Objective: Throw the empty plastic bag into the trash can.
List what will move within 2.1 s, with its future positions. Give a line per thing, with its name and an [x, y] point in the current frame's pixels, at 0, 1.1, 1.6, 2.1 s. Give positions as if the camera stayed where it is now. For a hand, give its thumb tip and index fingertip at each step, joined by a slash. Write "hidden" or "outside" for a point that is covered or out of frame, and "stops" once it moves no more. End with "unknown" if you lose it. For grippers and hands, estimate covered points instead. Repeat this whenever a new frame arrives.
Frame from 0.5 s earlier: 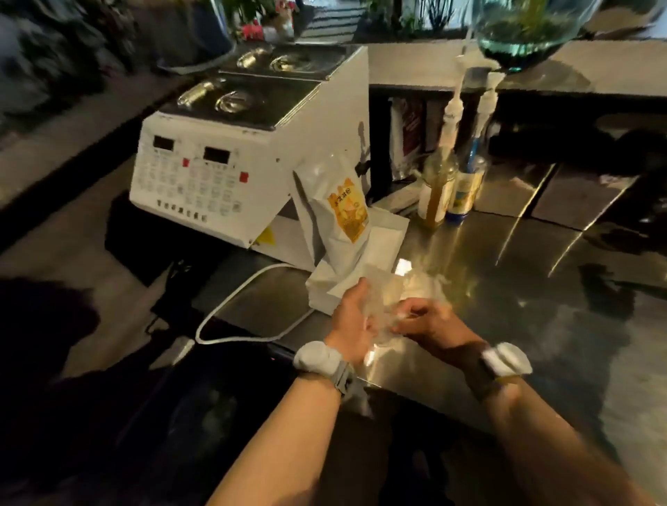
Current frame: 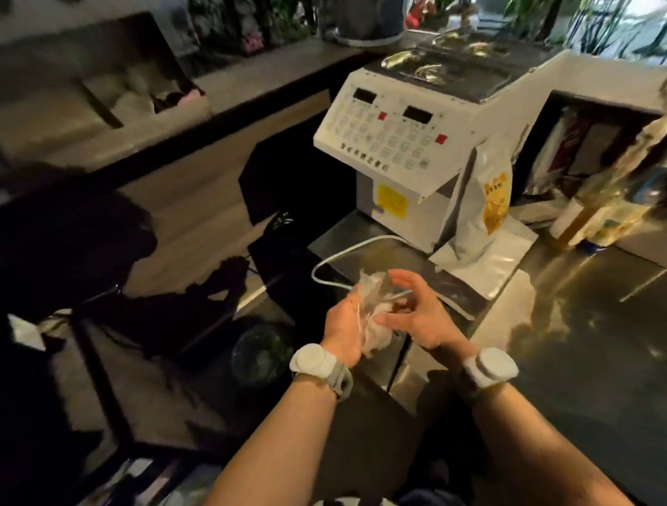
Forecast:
crumpled clear plastic bag: [375, 311] [252, 299] [247, 329] [249, 348]
left hand: [365, 286]/[376, 294] [237, 293]/[250, 297] [227, 337]/[235, 337] [231, 350]/[236, 351]
right hand: [375, 321]/[383, 277] [249, 299]/[251, 294] [254, 324]/[260, 318] [256, 341]/[261, 331]

